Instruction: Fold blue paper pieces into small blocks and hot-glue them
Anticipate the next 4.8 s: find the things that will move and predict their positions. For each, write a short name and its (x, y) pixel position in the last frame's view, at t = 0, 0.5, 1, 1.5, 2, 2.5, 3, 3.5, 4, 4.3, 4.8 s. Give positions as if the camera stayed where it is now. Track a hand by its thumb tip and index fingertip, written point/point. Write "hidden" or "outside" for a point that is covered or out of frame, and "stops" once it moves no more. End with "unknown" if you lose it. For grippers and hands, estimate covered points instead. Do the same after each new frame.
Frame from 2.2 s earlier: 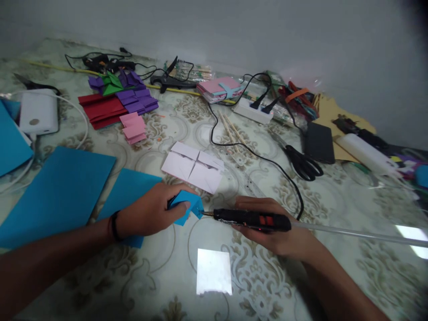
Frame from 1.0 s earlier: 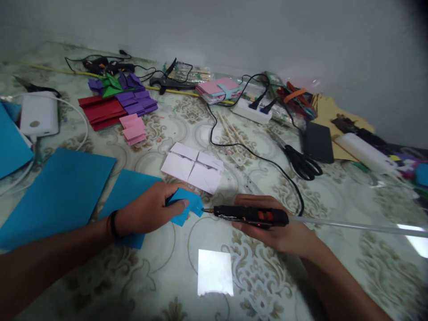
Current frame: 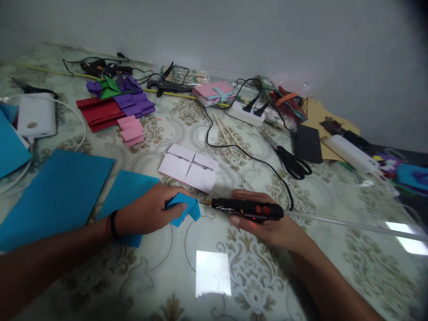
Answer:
small folded blue paper block: (185, 208) (183, 203) (178, 200) (181, 205) (183, 212) (186, 211) (186, 211) (186, 216) stops
black hot glue gun with orange trigger: (242, 208) (294, 167) (275, 183) stops
left hand: (186, 204)/(191, 206) (191, 199)/(187, 202) (183, 184)/(170, 194) (182, 186)/(176, 199) (185, 193)/(177, 206) (191, 210)/(181, 208) (191, 206)/(178, 209) (190, 208)/(175, 212) stops
right hand: (227, 215)/(235, 218) (275, 179)/(285, 178) (218, 195)/(217, 192) (192, 204)/(195, 205) (191, 210)/(200, 216) (194, 207)/(201, 215) (191, 208)/(202, 216) (189, 211)/(201, 218) (193, 206)/(200, 218) (194, 203)/(201, 216) (188, 208)/(199, 216)

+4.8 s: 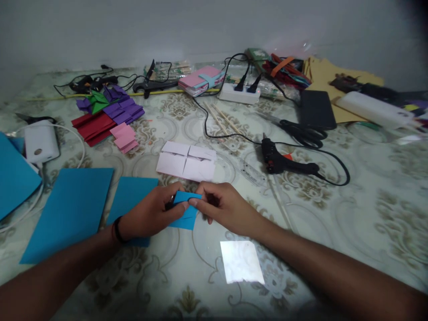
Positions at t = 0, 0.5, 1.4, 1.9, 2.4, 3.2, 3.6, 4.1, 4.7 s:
small folded blue paper block: (185, 210) (183, 209) (186, 205) (184, 205) (188, 211) (191, 220) (192, 220) (190, 226) (182, 225)
left hand: (188, 204)/(174, 208) (187, 201)/(179, 207) (190, 200)/(185, 210) (190, 202)/(181, 214) (192, 202)/(180, 214) (190, 208)/(169, 215) (191, 210)/(169, 216) (193, 214)/(171, 220) (191, 214)/(170, 219)
right hand: (185, 204)/(201, 210) (195, 186)/(202, 206) (189, 200)/(201, 207) (188, 208)/(203, 213) (188, 213)/(205, 215) (189, 213)/(202, 216) (191, 212)/(203, 217) (188, 213)/(205, 220) (193, 206)/(204, 219)

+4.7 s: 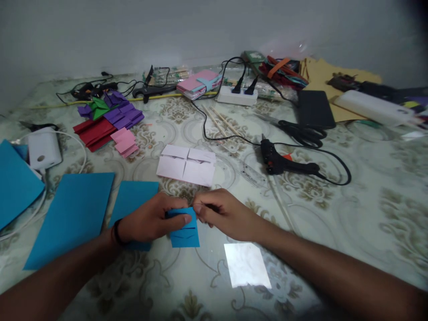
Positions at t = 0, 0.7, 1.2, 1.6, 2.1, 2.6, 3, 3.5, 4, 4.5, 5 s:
small folded blue paper block: (183, 227) (189, 213) (187, 209) (187, 212) (188, 217) (184, 217) stops
left hand: (191, 216)/(170, 222) (188, 199)/(172, 213) (186, 199)/(183, 211) (190, 210)/(182, 216) (191, 213)/(176, 219) (190, 213)/(170, 218) (191, 213)/(169, 218) (191, 215)/(175, 220) (189, 212)/(172, 219) (188, 209)/(172, 215) (189, 212)/(177, 219)
right hand: (193, 208)/(204, 221) (189, 210)/(208, 216) (191, 202)/(204, 212) (188, 211)/(203, 213) (186, 213)/(207, 213) (189, 211)/(202, 213) (189, 213)/(199, 213) (185, 215)/(201, 215) (190, 200)/(199, 208) (205, 177)/(190, 189) (193, 197)/(199, 210)

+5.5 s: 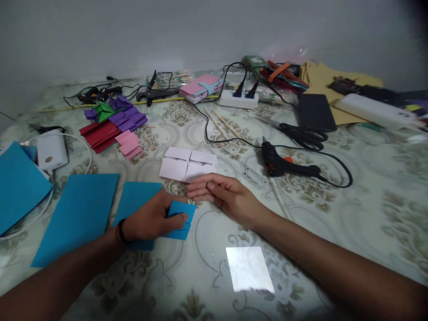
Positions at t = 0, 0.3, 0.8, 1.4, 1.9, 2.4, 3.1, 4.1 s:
left hand: (188, 214)/(170, 217) (191, 211)/(174, 217) (192, 211)/(188, 218) (191, 211)/(183, 220) (191, 212)/(174, 218) (192, 211)/(180, 220) (191, 212)/(174, 216) (191, 211)/(174, 217)
right hand: (204, 184)/(193, 184) (202, 191)/(195, 183) (204, 199)/(195, 186) (202, 197)/(192, 184) (201, 200)/(192, 189) (200, 202)/(193, 191) (199, 201)/(194, 198) (201, 200)/(194, 201)

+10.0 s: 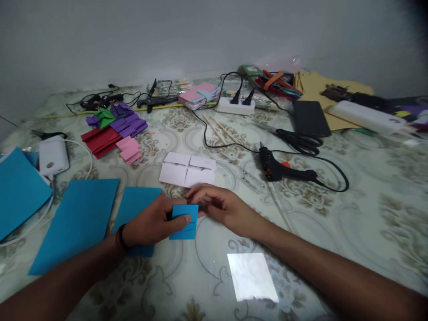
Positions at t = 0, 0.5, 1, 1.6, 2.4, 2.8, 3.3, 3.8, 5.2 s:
small folded blue paper block: (184, 222) (185, 217) (186, 217) (185, 227) (188, 221) (188, 221) (189, 220) (193, 222) (198, 207)
left hand: (190, 216)/(173, 220) (191, 211)/(180, 219) (189, 212)/(186, 222) (189, 218)/(173, 223) (191, 212)/(181, 223) (190, 214)/(179, 223) (189, 217)/(184, 223) (190, 217)/(179, 222) (191, 214)/(187, 220)
right hand: (200, 208)/(192, 208) (197, 203)/(193, 208) (189, 217)/(201, 225) (191, 228)/(205, 228) (195, 205)/(202, 215) (195, 216)/(202, 217) (196, 219)/(201, 220) (199, 222)/(200, 222) (195, 208)/(199, 212)

